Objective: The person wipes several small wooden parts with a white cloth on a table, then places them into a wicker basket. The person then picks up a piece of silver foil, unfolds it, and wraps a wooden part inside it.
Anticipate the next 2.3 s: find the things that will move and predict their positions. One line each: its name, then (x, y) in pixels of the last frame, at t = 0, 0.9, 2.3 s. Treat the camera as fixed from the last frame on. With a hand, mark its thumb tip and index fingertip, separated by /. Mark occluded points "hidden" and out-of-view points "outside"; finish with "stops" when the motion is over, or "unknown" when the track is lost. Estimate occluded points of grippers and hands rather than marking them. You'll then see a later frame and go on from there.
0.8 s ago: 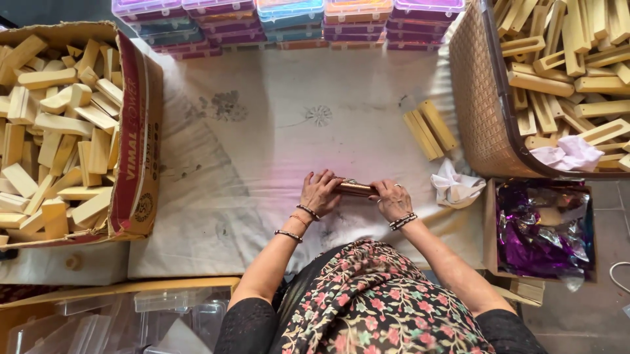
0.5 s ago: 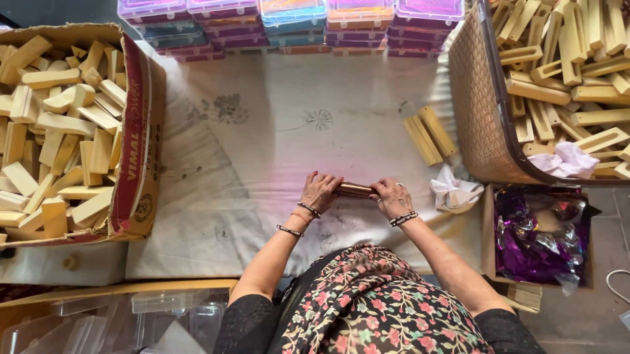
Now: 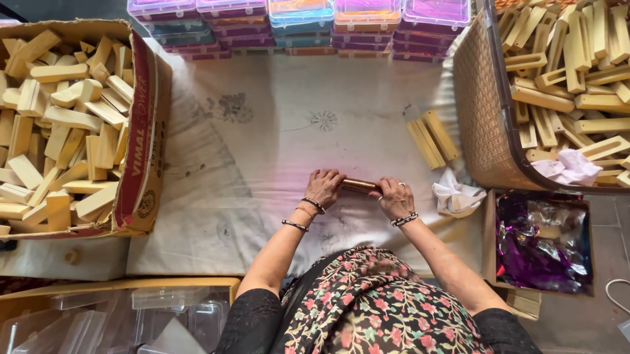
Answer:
foil-wrapped wooden part: (359, 185) (354, 182) (421, 159)
left hand: (340, 187)/(344, 177) (346, 192)/(345, 173) (318, 175)/(315, 170)
right hand: (372, 193)/(378, 183) (375, 196)/(366, 199) (430, 183)/(437, 172)

